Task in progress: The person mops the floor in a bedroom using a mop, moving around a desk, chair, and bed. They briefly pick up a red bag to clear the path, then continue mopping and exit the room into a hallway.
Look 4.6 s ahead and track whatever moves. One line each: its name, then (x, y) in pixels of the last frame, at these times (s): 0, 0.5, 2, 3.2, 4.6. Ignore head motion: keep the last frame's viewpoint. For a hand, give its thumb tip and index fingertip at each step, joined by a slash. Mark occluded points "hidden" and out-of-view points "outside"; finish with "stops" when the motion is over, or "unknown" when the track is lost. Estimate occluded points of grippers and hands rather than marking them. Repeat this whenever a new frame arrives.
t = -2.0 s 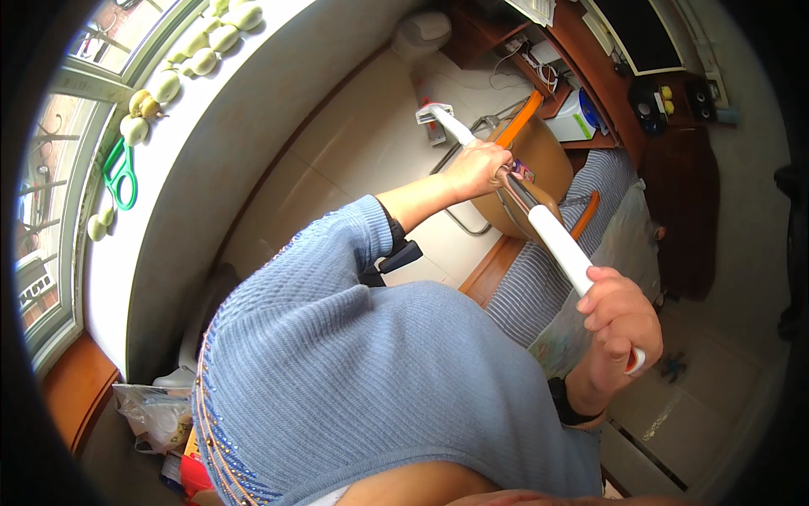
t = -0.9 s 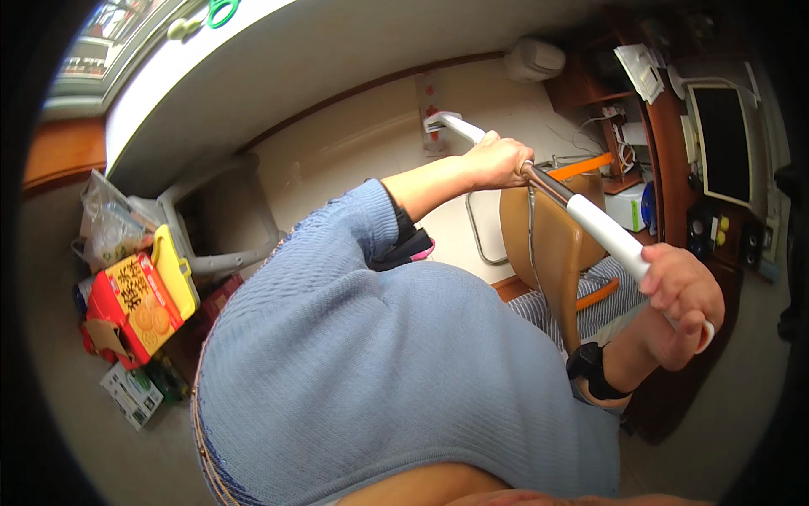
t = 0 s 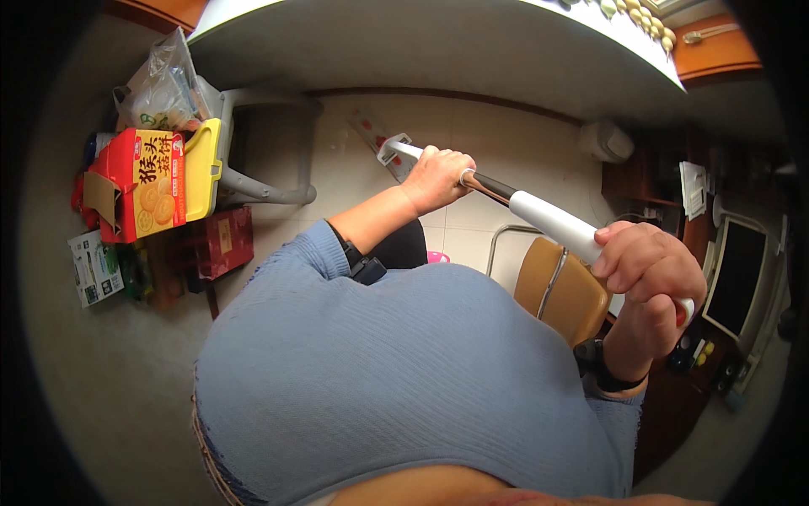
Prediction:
white flat mop: (468, 178) (388, 92) (340, 156) (485, 214) (366, 151)
left hand: (470, 185)/(467, 174) (417, 106)/(413, 97) (390, 156)/(379, 150) (492, 209)/(480, 197) (416, 167)/(407, 157)
right hand: (662, 320)/(637, 298) (544, 26)/(523, 82) (350, 239)/(442, 201) (570, 369)/(566, 376) (268, 312)/(308, 326)

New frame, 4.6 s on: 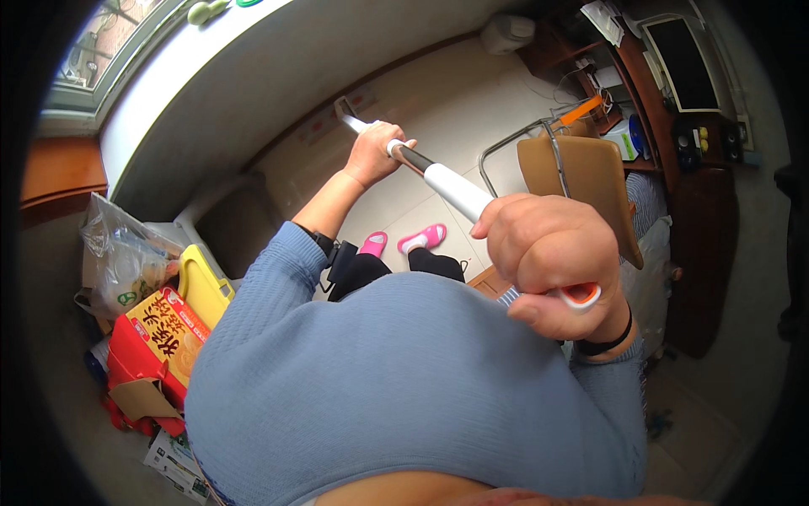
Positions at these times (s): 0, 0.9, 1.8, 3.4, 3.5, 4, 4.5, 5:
white flat mop: (396, 149) (491, 43) outside (585, 198) (585, 196) (500, 98) (513, 61) (529, 22)
left hand: (414, 146)/(399, 144) (460, 78)/(454, 76) (534, 51)/(519, 47) (549, 194)/(544, 188) (547, 192)/(543, 185) (480, 107)/(475, 103) (489, 96)/(488, 89) (505, 67)/(492, 60)
right hand: (508, 311)/(544, 290) (654, 80)/(661, 79) outside (734, 282)/(726, 276) (736, 283)/(727, 276) (684, 154)/(676, 162) (689, 77)/(686, 92) (670, 9)/(666, 24)

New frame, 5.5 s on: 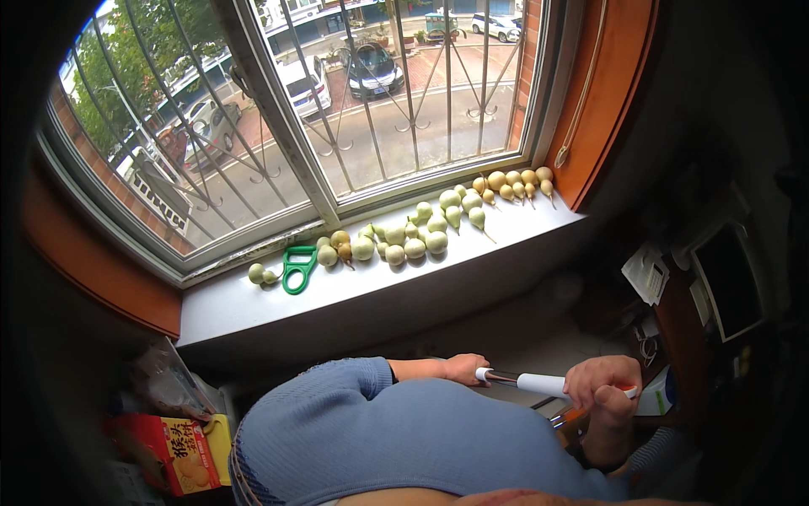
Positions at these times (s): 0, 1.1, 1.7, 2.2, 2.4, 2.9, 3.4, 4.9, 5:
white flat mop: (484, 376) (490, 371) (519, 379) (554, 381) (554, 362) (522, 408) (506, 411) outside (330, 501)
left hand: (487, 387)/(481, 376) (495, 389)/(489, 378) (513, 393)/(507, 385) (551, 385)/(544, 377) (559, 365)/(551, 359) (532, 411)/(529, 406) (523, 414)/(526, 408) (392, 493)/(394, 487) (374, 477)/(374, 470)
right hand: (598, 395)/(596, 402) (604, 400)/(608, 400) (660, 393)/(644, 393) (657, 461)/(657, 450) (629, 429)/(635, 428) (633, 479)/(628, 474) outside outside outside

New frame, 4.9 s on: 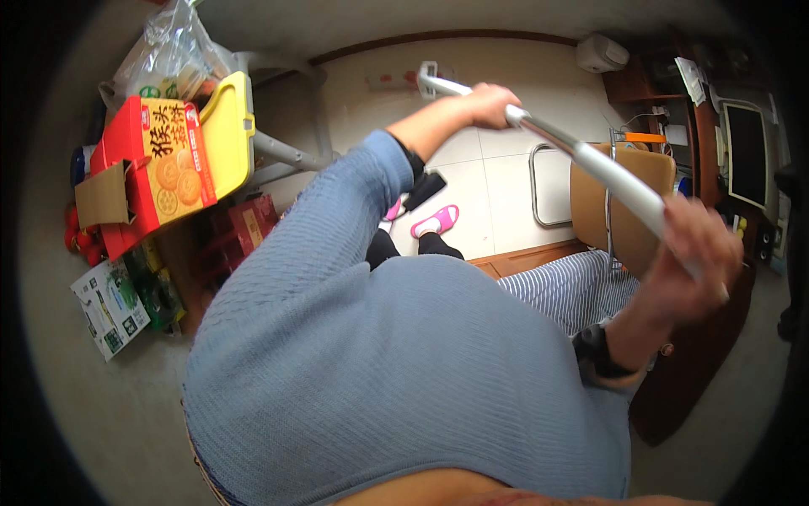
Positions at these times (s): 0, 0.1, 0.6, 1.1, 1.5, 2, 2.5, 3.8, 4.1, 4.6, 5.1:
white flat mop: (514, 115) (470, 92) (450, 199) (396, 115) (456, 158) (474, 353) (483, 358) (377, 423) (359, 425) (377, 353) (363, 409)
left hand: (510, 126)/(511, 120) (482, 106)/(481, 98) (478, 209)/(472, 201) (430, 124)/(429, 117) (486, 157)/(470, 151) (484, 326)/(485, 318) (477, 341)/(482, 336) (379, 405)/(381, 399) (362, 406)/(365, 398) (403, 330)/(412, 316) (381, 392)/(380, 379)
right hand: (707, 250)/(691, 249) (644, 179)/(634, 178) (721, 407)/(700, 386) (535, 298)/(550, 287) (591, 376)/(586, 369) outside (458, 501)/(448, 502) outside outside (388, 489)/(380, 481) outside

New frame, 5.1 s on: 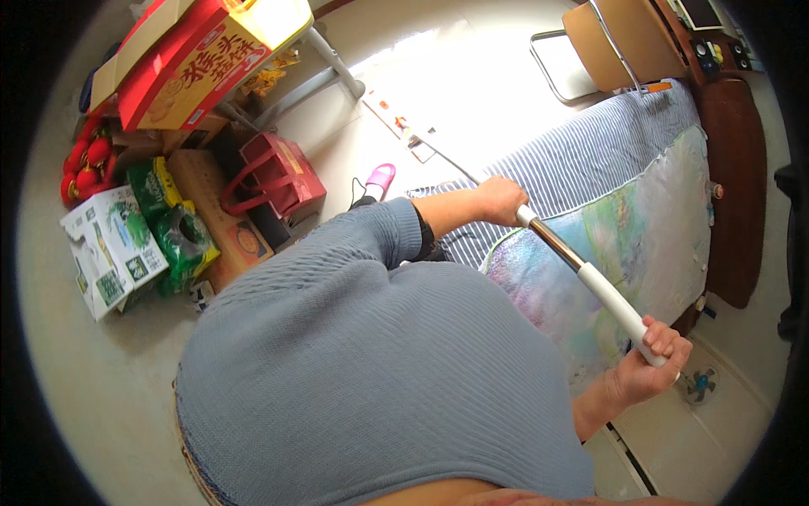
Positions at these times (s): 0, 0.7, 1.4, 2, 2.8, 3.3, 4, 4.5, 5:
white flat mop: (525, 214) (464, 229) (384, 180) (412, 203) (352, 144) (353, 143) (355, 142) (363, 156) (360, 184)
red gift bag with handles: (281, 176) (281, 176) (281, 176) (281, 176) (281, 176) (278, 175) (297, 200) (338, 262) (301, 281)
left hand: (521, 224)/(511, 211) (451, 229)/(453, 225) (381, 175)/(383, 175) (417, 199)/(412, 195) (254, 173)/(231, 170) (262, 183)/(251, 183) (288, 202)/(290, 211) (318, 259)/(321, 267) (308, 283)/(309, 291)
right hand: (682, 344)/(664, 353) (563, 344)/(560, 337) (441, 271)/(446, 246) (511, 305)/(507, 268) (584, 172)/(590, 116) unknown

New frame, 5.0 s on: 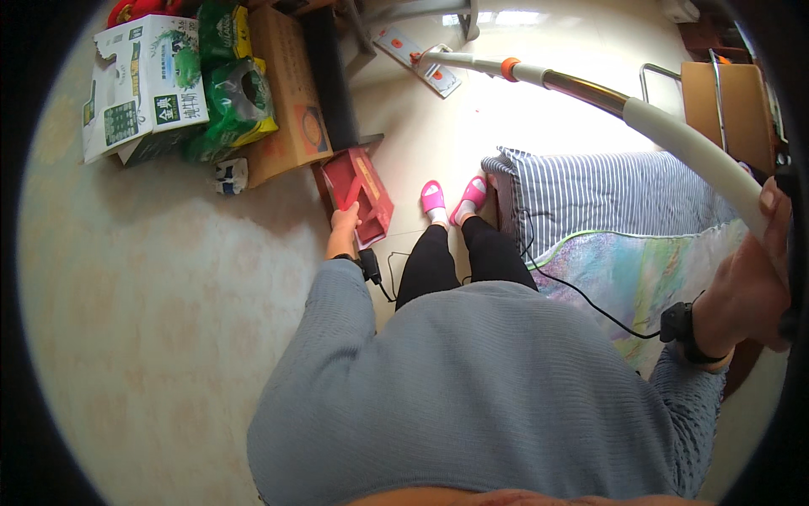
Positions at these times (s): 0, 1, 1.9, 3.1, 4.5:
white flat mop: (565, 105) (539, 164) (473, 96) (502, 108) (585, 226)
red gift bag with handles: (358, 196) (442, 298) stops
left hand: (357, 202)/(352, 212) (510, 141)/(507, 136) (444, 93)/(437, 84) (462, 103)/(446, 94) (560, 179)/(556, 160)

